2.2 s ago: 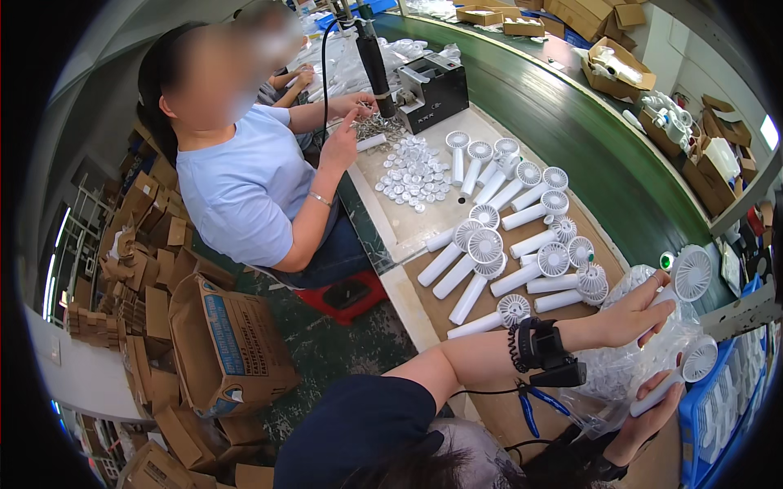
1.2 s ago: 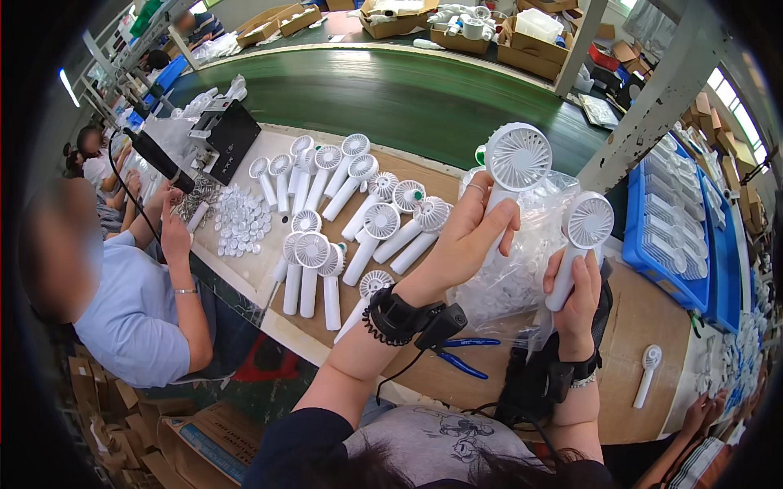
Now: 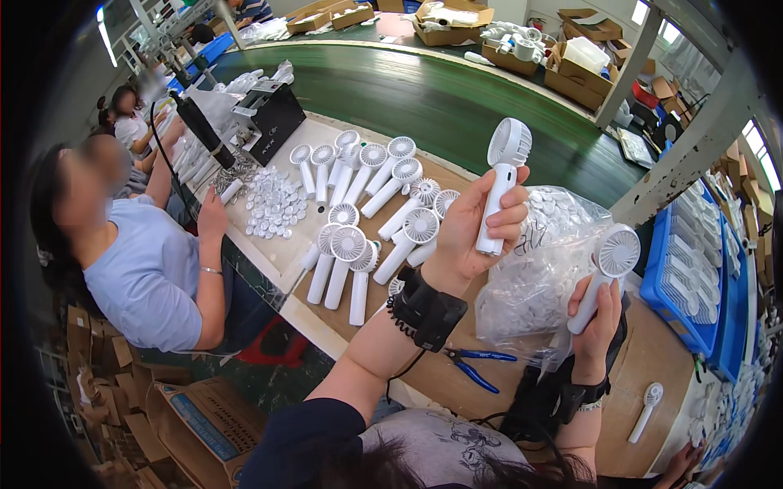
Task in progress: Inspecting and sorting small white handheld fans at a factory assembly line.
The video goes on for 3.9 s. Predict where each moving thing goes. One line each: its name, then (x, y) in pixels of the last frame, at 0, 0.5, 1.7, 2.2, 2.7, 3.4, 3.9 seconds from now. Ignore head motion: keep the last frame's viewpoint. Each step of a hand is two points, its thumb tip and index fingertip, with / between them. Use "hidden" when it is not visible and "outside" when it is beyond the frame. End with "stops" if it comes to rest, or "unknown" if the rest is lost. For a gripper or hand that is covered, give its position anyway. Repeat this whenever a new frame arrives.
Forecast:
white handheld fan: (504, 180) (471, 160) (484, 165) (508, 174) (486, 167) (471, 163) (460, 161)
left hand: (491, 171)/(524, 173) (463, 157)/(486, 151) (477, 156)/(501, 158) (497, 166)/(526, 176) (478, 159)/(507, 168) unknown
right hand: (607, 284)/(594, 256) (616, 284)/(603, 276) (605, 281)/(598, 258) (605, 280)/(600, 256) (609, 281)/(594, 270) unknown

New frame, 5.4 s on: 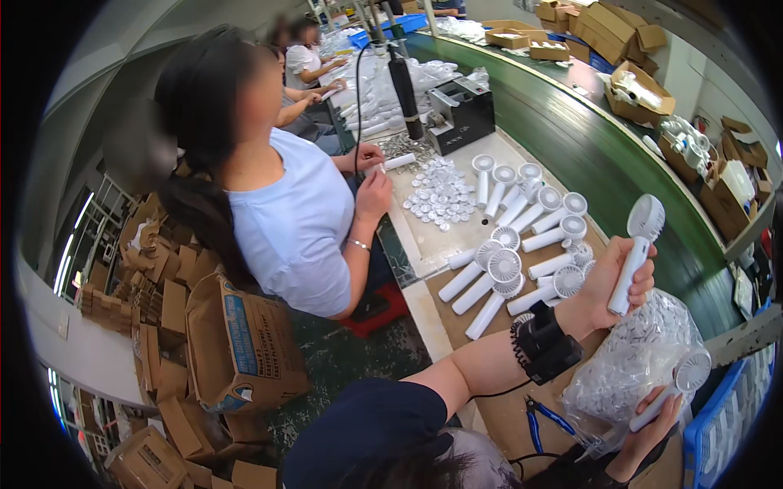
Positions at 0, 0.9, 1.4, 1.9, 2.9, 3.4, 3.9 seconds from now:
white handheld fan: (637, 248) (641, 261) (656, 286) (658, 294) (662, 310) hidden hidden
white handheld fan: (674, 389) (665, 382) (676, 382) (679, 387) (691, 403) stops
left hand: (634, 237)/(650, 250) (637, 250)/(654, 264) (650, 272)/(668, 293) unknown
right hand: (673, 393)/(669, 381) (665, 388)/(665, 369) (677, 388)/(672, 367) (683, 395)/(675, 371) (694, 407)/(694, 393) (691, 406)/(688, 390) (691, 407)/(685, 390)

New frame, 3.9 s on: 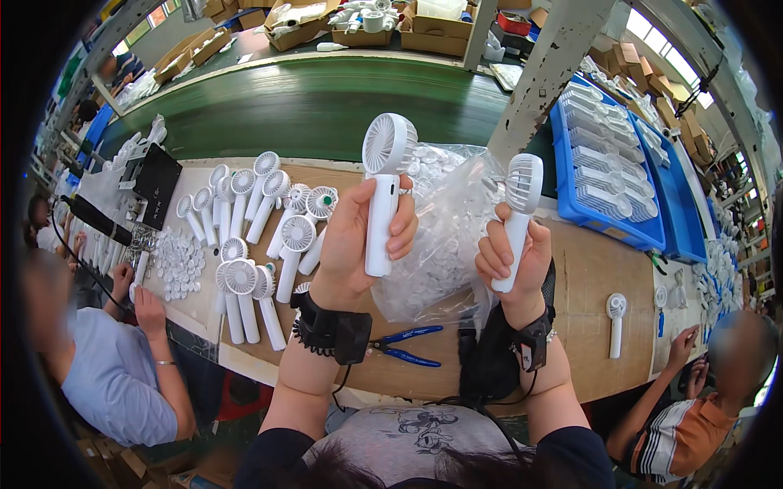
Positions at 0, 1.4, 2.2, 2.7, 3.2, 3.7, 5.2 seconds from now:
white handheld fan: hidden (377, 188) (372, 182) (279, 177) (153, 271) (162, 279) (162, 279)
white handheld fan: (517, 218) (492, 234) (495, 231) (496, 230) (505, 221) (507, 216) (499, 221)
right hand: (533, 218)/(504, 213) (509, 239)/(467, 224) unknown

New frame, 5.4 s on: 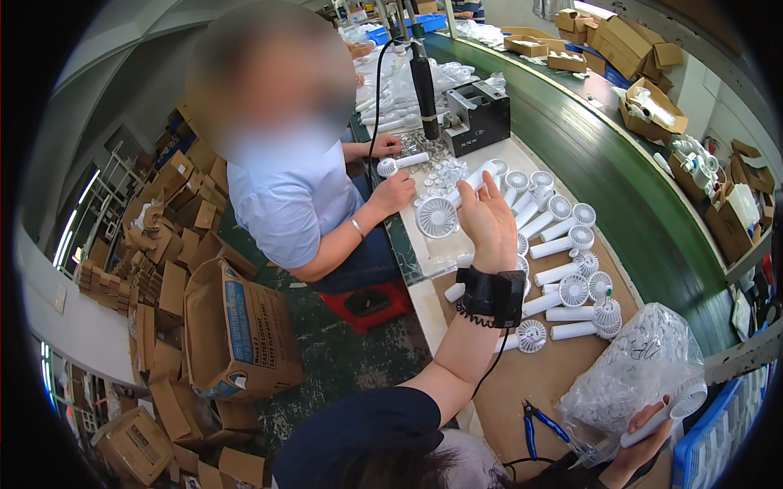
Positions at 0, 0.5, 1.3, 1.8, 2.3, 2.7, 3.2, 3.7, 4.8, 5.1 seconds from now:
white handheld fan: (456, 198) (453, 199) (456, 200) (465, 197) (507, 162) (583, 181) (621, 228) (627, 234) (651, 279) (629, 325)
white handheld fan: (667, 413) (667, 412) (667, 411) (668, 410) (663, 408) (668, 417) (677, 419) (677, 412) (682, 410) (692, 409)
left hand: (456, 181)/(468, 174) (467, 173)/(465, 172) (470, 174)/(469, 169) (483, 176)/(481, 170) (509, 161)/(525, 159) (582, 185)/(595, 183) (612, 231)/(624, 241) (621, 241)/(630, 250) (651, 300)/(659, 299) (621, 349)/(630, 345)
right hand: (670, 420)/(664, 392) (671, 419)/(665, 391) (669, 418)/(664, 390) (670, 416)/(665, 389) (665, 415)/(660, 387) (674, 425)/(664, 397) (685, 426)/(677, 402) (688, 416)/(677, 387) (681, 424)/(668, 411) (684, 427)/(685, 387)

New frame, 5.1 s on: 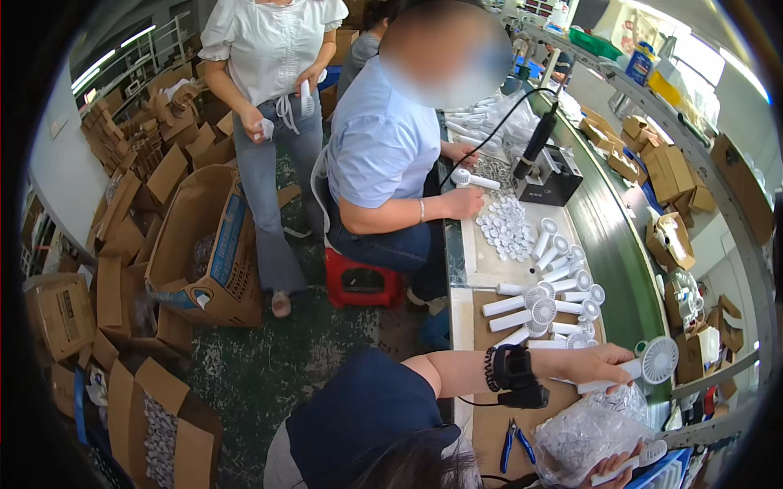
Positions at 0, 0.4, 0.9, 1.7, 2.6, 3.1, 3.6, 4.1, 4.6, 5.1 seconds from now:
white handheld fan: (634, 369) (593, 389) (583, 407) (570, 450) (573, 395) (569, 402) (563, 406) (561, 407) (545, 412) (540, 410)
white handheld fan: (636, 461) (621, 420) (374, 373) (420, 374) outside outside (568, 473) (530, 442) (459, 379) (451, 355)
left hand: (627, 382)/(628, 385) (591, 400)/(591, 400) (569, 416)/(577, 401) (442, 342)/(460, 336) (568, 406)/(568, 405) (561, 414)/(564, 411) (557, 417)/(560, 414) (549, 424)/(559, 416) (535, 441)/(547, 436) (506, 457)/(514, 453)
right hand: (629, 472)/(633, 444) (582, 419)/(608, 389) (379, 377)/(371, 357) (433, 381)/(428, 357) outside outside (552, 467)/(572, 447) (527, 437)/(532, 417) (470, 375)/(463, 350) (455, 359)/(452, 333)

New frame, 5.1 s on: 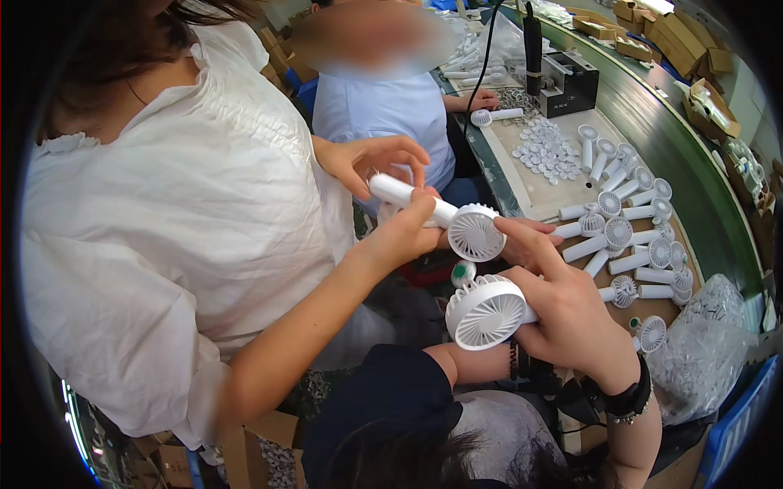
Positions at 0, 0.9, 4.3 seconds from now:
left hand: (612, 405)/(620, 398) (627, 348)/(627, 343) (626, 357)/(627, 355)
right hand: (521, 316)/(507, 288) (738, 315)/(763, 269) unknown

